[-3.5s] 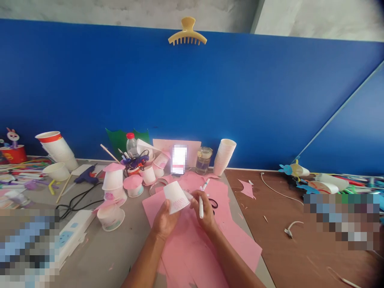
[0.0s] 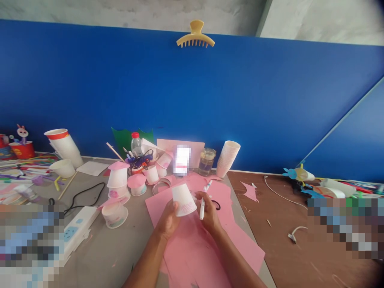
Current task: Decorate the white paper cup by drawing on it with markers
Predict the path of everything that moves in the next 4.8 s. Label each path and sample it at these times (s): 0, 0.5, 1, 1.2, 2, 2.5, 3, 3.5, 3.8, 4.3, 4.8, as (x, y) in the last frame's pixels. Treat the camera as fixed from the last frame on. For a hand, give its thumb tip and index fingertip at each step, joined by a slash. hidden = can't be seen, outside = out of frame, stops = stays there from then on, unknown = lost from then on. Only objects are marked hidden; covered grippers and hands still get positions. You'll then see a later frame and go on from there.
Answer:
white paper cup: (184, 200) (184, 200) (184, 200) (183, 200) (184, 200) (185, 201) (185, 200) (196, 210) (205, 221) (208, 225) (188, 201)
left hand: (177, 200)/(189, 196) (177, 201)/(189, 197) (176, 200)/(188, 197) (176, 200)/(188, 196) (177, 201)/(190, 199) (177, 201)/(190, 197) (177, 201)/(190, 198) (194, 214)/(198, 197) (205, 232)/(208, 204) (211, 239)/(213, 212) (189, 205)/(186, 193)
right hand: (195, 202)/(194, 195) (195, 203)/(192, 197) (194, 204)/(193, 195) (196, 202)/(193, 195) (195, 204)/(194, 195) (196, 204)/(193, 196) (196, 204)/(194, 197) (195, 205)/(195, 199) (198, 202)/(197, 199) (201, 200)/(201, 193) (206, 198)/(205, 188)

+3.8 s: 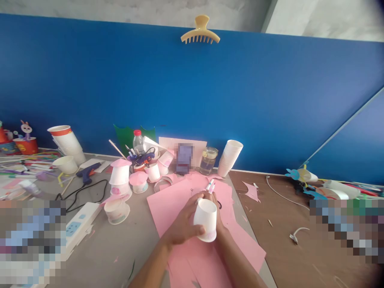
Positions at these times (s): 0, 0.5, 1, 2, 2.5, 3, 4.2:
white paper cup: (206, 219) (209, 224) (189, 199) stops
white marker pen: (202, 203) (203, 200) (206, 202) (215, 211) (208, 213) stops
left hand: (207, 230)/(210, 202) (212, 237)/(215, 211) (190, 203)/(188, 191) (188, 198)/(189, 191) (187, 198)/(189, 193) (179, 192)/(187, 189) (182, 192)/(190, 192)
right hand: (199, 201)/(198, 198) (202, 199)/(202, 192) (208, 197)/(206, 187) (211, 203)/(200, 194) (202, 204)/(193, 200) (206, 201)/(197, 198) (201, 202)/(194, 201)

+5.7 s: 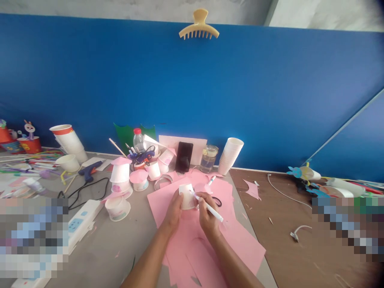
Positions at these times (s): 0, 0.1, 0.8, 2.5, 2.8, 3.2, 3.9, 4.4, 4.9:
white paper cup: (188, 197) (188, 197) (187, 197) (189, 192) (200, 186) (208, 182) (210, 179) (210, 179) (207, 181)
white marker pen: (209, 208) (209, 208) (209, 209) (199, 205) (207, 200) (214, 195) stops
right hand: (201, 197)/(195, 197) (201, 197)/(195, 197) (200, 198)/(194, 199) (190, 199)/(196, 187) (200, 193)/(208, 183) (206, 189)/(213, 181) (209, 185)/(217, 179) (210, 186)/(217, 179) (207, 187)/(214, 180)

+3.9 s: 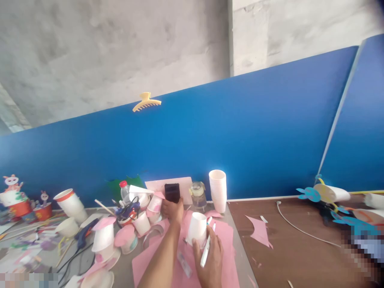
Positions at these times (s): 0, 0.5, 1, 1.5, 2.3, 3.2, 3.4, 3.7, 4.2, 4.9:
white paper cup: (197, 229) (198, 229) (195, 232) (194, 231) (193, 232) (174, 249) (173, 252) (171, 254) (169, 256) (167, 255)
white marker pen: (206, 248) (207, 249) (205, 250) (204, 250) (202, 251) (187, 270) (187, 272) (185, 274) (183, 286) outside
left hand: (179, 197)/(164, 200) (175, 207)/(166, 206) (173, 221)/(178, 216) (165, 196)/(168, 188) (166, 211)/(171, 208) (160, 260)/(167, 240) (164, 267)/(170, 240) (166, 267)/(173, 242) (166, 261)/(175, 253) (165, 261)/(174, 254)
right hand: (196, 240)/(207, 227) (196, 240)/(207, 227) (194, 242)/(205, 228) (193, 242)/(204, 228) (192, 242)/(202, 228) (177, 262)/(183, 242) (177, 263)/(182, 243) (175, 266)/(179, 245) (177, 276)/(177, 255) (171, 281)/(165, 272)

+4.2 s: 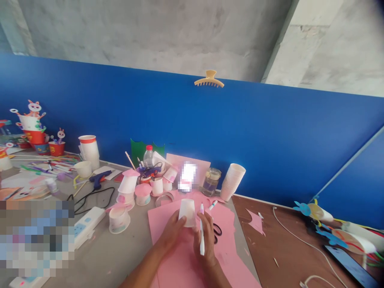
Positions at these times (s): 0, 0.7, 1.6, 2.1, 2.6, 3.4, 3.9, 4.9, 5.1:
white marker pen: (202, 234) (198, 247) (198, 244) (199, 243) (198, 243) (199, 243) (200, 243) (205, 238) (206, 238)
right hand: (196, 227)/(198, 213) (192, 228)/(188, 221) (193, 229)/(191, 220) (192, 228)/(190, 220) (192, 230)/(190, 221) (193, 229)/(191, 220) (193, 229)/(190, 222) (199, 224)/(194, 220) (200, 223)/(195, 218)

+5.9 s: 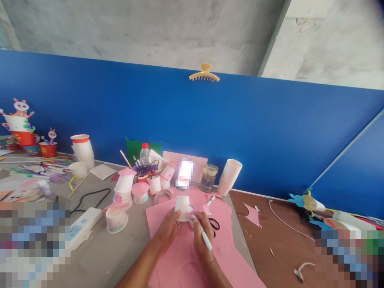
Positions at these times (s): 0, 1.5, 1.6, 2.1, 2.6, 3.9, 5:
white marker pen: (203, 233) (202, 232) (202, 232) (202, 233) (202, 234) (191, 242) (193, 240)
right hand: (196, 218)/(192, 216) (196, 218)/(192, 216) (196, 218)/(192, 216) (196, 219)/(191, 216) (195, 219)/(190, 217) (187, 226)/(183, 219) (188, 225)/(184, 218)

